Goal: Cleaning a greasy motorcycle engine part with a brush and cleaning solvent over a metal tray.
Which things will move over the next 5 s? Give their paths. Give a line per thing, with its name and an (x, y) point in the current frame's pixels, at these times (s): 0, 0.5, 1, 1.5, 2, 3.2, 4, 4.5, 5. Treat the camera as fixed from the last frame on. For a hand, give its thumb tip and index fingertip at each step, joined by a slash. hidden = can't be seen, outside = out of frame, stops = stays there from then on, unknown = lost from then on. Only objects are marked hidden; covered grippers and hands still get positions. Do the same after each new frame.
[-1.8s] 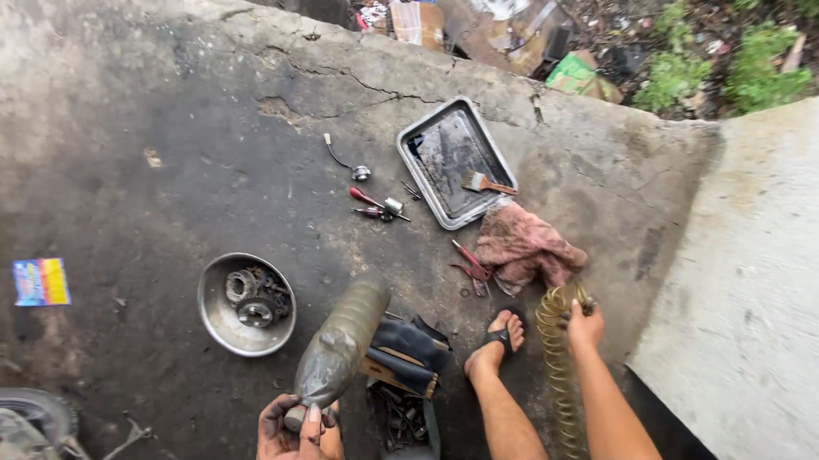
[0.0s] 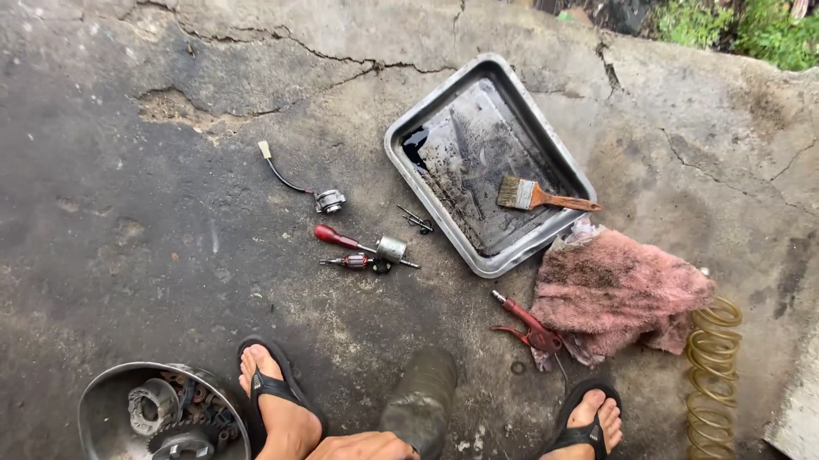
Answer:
dirty plastic solvent bottle: (420, 402) (427, 337) (431, 292) (462, 293) (458, 280) (461, 289) stops
long thin metal bolts: (415, 218) (415, 218) (415, 218) (415, 218) (425, 208) (457, 287) stops
left hand: (399, 454)/(401, 439) (433, 401)/(433, 363) (437, 302)/(428, 280) (452, 313)/(451, 289) (458, 322)/(472, 289) (444, 320)/(459, 278) (403, 304)/(412, 267) (395, 296)/(404, 271) (424, 271)/(424, 255)
right hand: (549, 410)/(557, 399) outside/(453, 439) (476, 340)/(468, 302) (466, 319)/(448, 272) (438, 225)/(435, 220) (479, 277)/(480, 265) (476, 274)/(472, 264) (450, 279)/(459, 271) (431, 262)/(434, 252)

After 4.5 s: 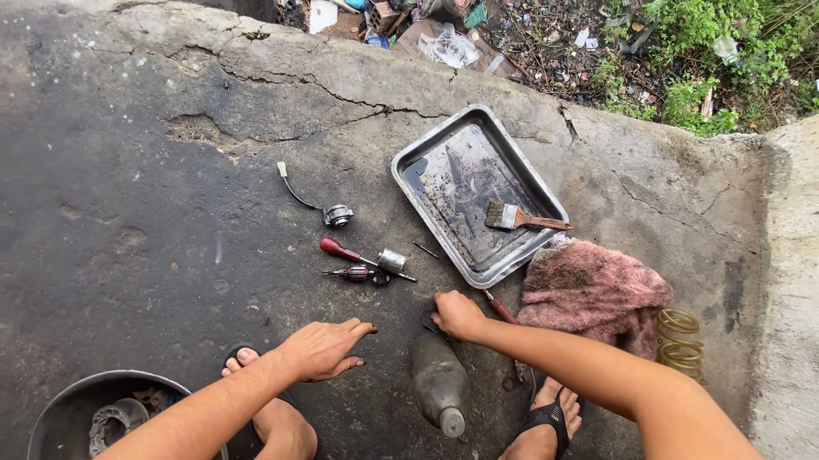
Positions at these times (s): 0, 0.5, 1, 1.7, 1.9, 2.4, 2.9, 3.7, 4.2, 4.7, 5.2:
dirty plastic solvent bottle: (439, 381) (439, 381) (439, 381) (439, 381) (439, 381) (439, 381) (439, 381) (439, 381) (439, 381) (439, 381) (502, 336)
long thin metal bolts: (439, 332) (439, 332) (439, 332) (439, 332) (439, 332) (439, 332) (375, 300) (353, 301) (359, 298) (395, 294) (416, 279)
black rubber O-ring: (430, 321) hidden hidden (382, 364) stops
left hand: (359, 365)/(371, 328) (397, 327)/(398, 300) (388, 304)/(389, 306) (364, 336)/(361, 319) (353, 315)/(349, 307) (384, 278)/(384, 278) (382, 301)/(387, 295) (355, 306)/(361, 301) (364, 303)/(367, 299) (405, 296)/(406, 289) (426, 271)/(427, 270)
right hand: (433, 317)/(443, 305) (405, 315)/(410, 300) (413, 282)/(421, 273) (426, 294)/(432, 281) (424, 303)/(425, 284) (407, 298)/(414, 287) (427, 324)/(436, 314) (387, 274)/(399, 249) (432, 276)/(443, 257) (442, 344)/(458, 377) (512, 287)/(495, 295)

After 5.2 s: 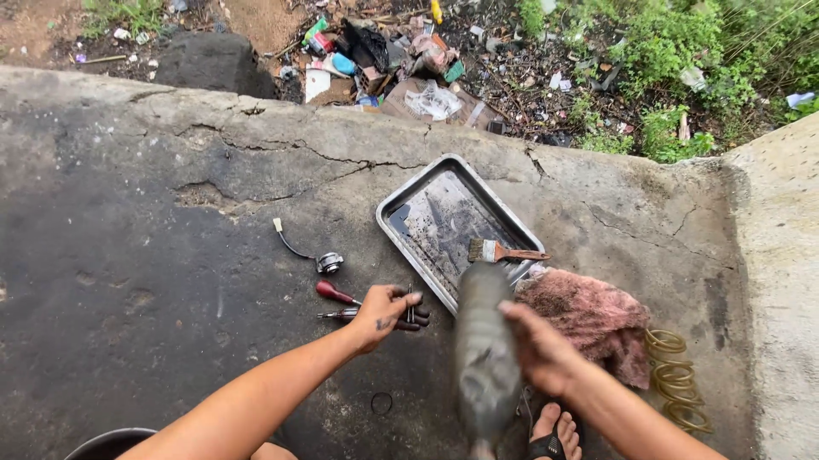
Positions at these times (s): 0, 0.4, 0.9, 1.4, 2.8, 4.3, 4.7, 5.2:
dirty plastic solvent bottle: (486, 358) (599, 239) (601, 251) (616, 249) (607, 251) (595, 264) (587, 265) (588, 265)
long thin metal bolts: (411, 309) (451, 286) (460, 267) (464, 279) (453, 280) (449, 276) (454, 267) (452, 267)
left hand: (419, 300)/(421, 299) (455, 274)/(458, 273) (465, 274)/(467, 260) (464, 263)/(466, 269) (463, 272)/(456, 265) (433, 239)/(440, 270) (461, 268)/(466, 263) (447, 255)/(457, 258)
right hand: (496, 310)/(485, 319) (601, 253)/(616, 229) (575, 275)/(601, 251) (584, 273)/(606, 252) (582, 281)/(603, 257) (568, 297)/(596, 271) (557, 302)/(579, 272) (560, 297)/(580, 270)

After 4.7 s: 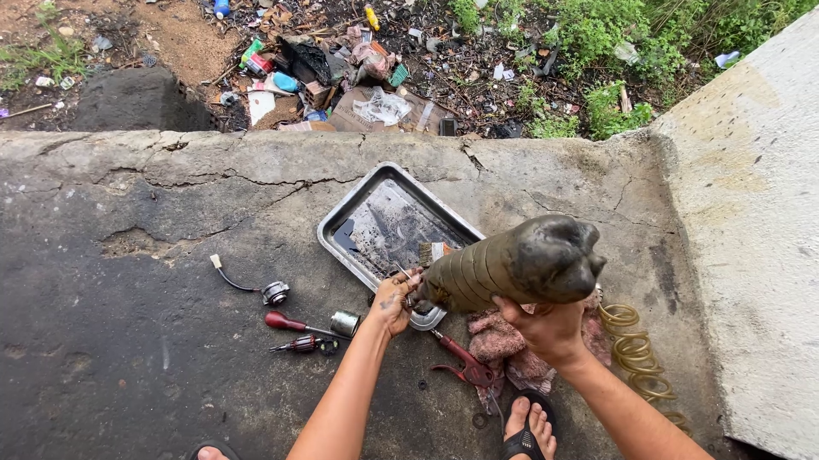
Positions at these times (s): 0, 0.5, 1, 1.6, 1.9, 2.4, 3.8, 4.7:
dirty plastic solvent bottle: (507, 266) (509, 265) (505, 263) (525, 243) (532, 247) (523, 254) (516, 260) (535, 249)
long thin metal bolts: (407, 279) (404, 279) (411, 283) (405, 289) (402, 290) (397, 299) (415, 295) (411, 286)
left hand: (418, 277)/(422, 270) (402, 267)/(412, 267) (410, 276)/(414, 261) (410, 278)/(418, 272) (398, 265)/(406, 283) (390, 279)/(399, 280) (410, 280)/(417, 279) (424, 289)/(424, 282)
right hand: (498, 302)/(514, 269) (500, 297)/(515, 266) (490, 296)/(509, 262) (515, 262)/(534, 236) (572, 237)/(552, 230) (561, 240)/(533, 238) (555, 245)/(533, 240) (542, 262)/(561, 237)

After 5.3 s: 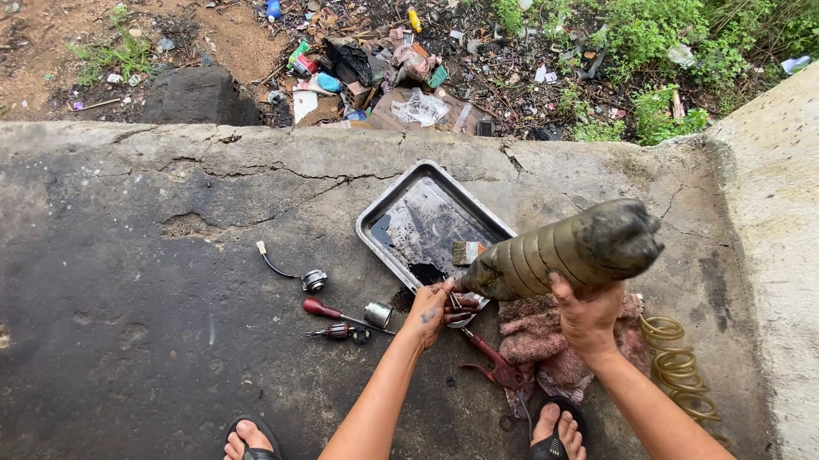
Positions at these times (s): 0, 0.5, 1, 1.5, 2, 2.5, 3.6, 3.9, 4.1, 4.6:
dirty plastic solvent bottle: (561, 253) (557, 254) (561, 256) (550, 257) (555, 255) (560, 248) (578, 256) stops
long thin metal bolts: (453, 299) (451, 302) (452, 305) (450, 293) (456, 294) (454, 300) (430, 301) (418, 296) (419, 296) (427, 362)
left hand: (454, 280)/(464, 289) (457, 289)/(461, 287) (456, 290)/(463, 291) (455, 290)/(460, 284) (463, 298)/(465, 283) (451, 287)/(462, 285) (436, 299)/(429, 291) (429, 294)/(427, 294) (431, 291)/(429, 297) (437, 362)/(434, 353)
right hand: (552, 279)/(580, 247) (547, 283)/(580, 247) (545, 283)/(578, 250) (540, 285)/(573, 249) (539, 284)/(568, 253) (549, 269)/(578, 241) (624, 241)/(587, 234) stops

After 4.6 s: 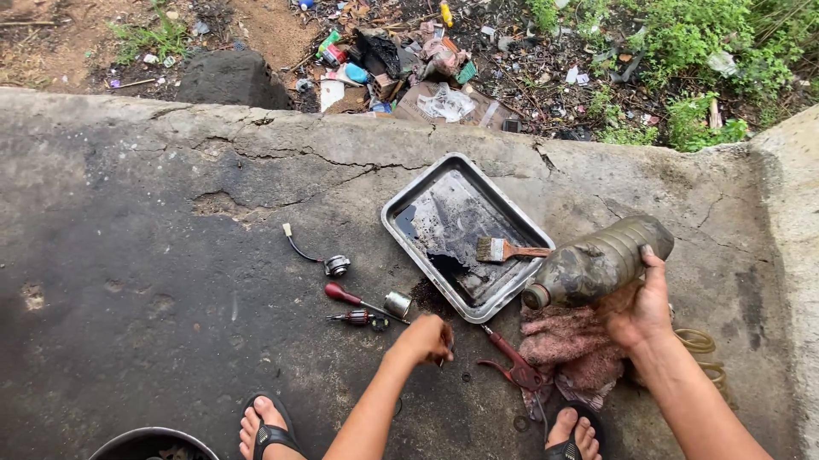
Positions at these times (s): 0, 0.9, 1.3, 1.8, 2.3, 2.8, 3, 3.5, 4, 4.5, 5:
dirty plastic solvent bottle: (599, 262) (597, 264) (591, 265) (594, 267) (592, 264) (598, 260) (603, 256) (607, 260) (601, 265) (585, 264) (582, 264)
motor end cap with wire: (337, 266) (337, 266) (349, 267) (413, 270) (374, 272) (417, 279) (443, 281) (473, 276) (476, 277) (466, 279) (461, 278)
left hand: (448, 358)/(446, 349) (393, 274)/(384, 270) (357, 271)/(339, 263) (407, 280)/(401, 268) (369, 284)/(365, 267) (413, 297)/(405, 281) (437, 300)/(431, 280) (455, 293)/(459, 283) (473, 304)/(462, 285) (465, 303)/(455, 286) (452, 295)/(445, 282)
right hand: (647, 248)/(610, 243) (646, 249)/(606, 246) (638, 249)/(598, 248) (640, 248)/(602, 241) (639, 250)/(600, 247) (648, 250)/(614, 239) (648, 253)/(626, 241) (604, 286)/(642, 255) (580, 291)/(604, 267) (567, 297)/(592, 270) (566, 297)/(594, 264)

